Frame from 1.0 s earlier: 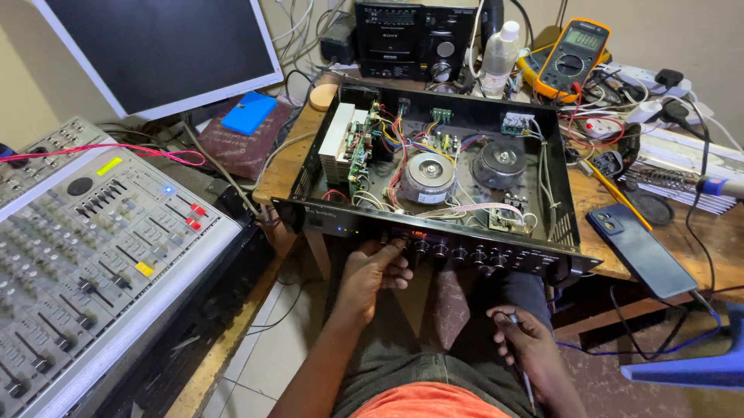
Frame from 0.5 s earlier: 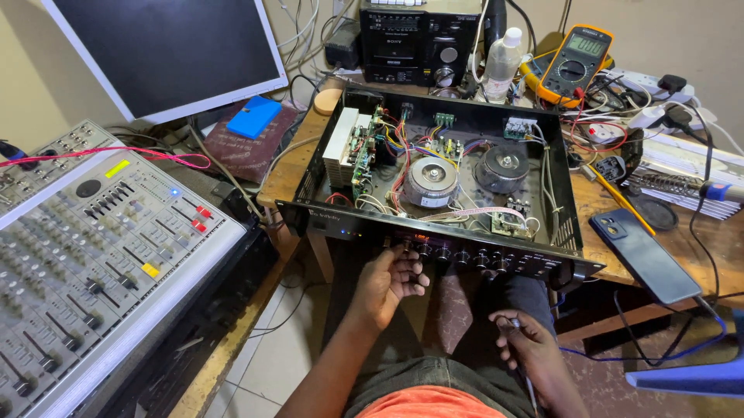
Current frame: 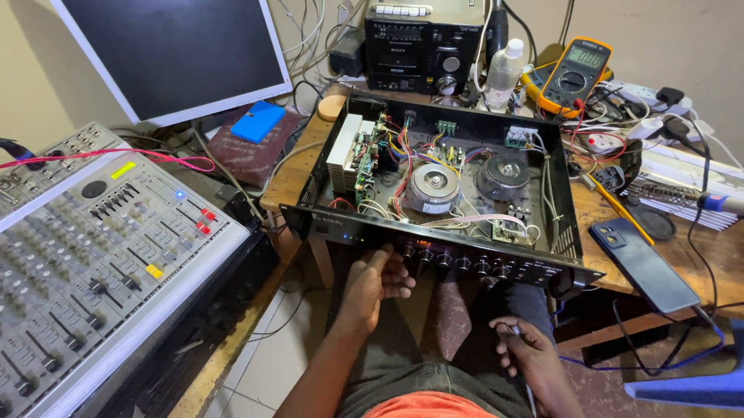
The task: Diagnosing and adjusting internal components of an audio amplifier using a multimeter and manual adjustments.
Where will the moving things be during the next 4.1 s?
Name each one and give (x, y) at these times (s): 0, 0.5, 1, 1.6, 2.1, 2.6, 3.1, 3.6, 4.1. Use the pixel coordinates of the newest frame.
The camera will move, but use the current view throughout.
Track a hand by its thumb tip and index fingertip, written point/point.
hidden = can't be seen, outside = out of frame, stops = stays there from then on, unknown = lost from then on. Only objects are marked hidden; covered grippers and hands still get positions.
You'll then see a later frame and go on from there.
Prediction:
left hand: (389, 251)/(401, 262) (410, 257)/(415, 257) (407, 259)/(416, 263) (385, 246)/(393, 259) (409, 254)/(422, 266) (414, 256)/(423, 264) (416, 260)/(425, 263) (406, 257)/(410, 257) (402, 257)/(410, 260)

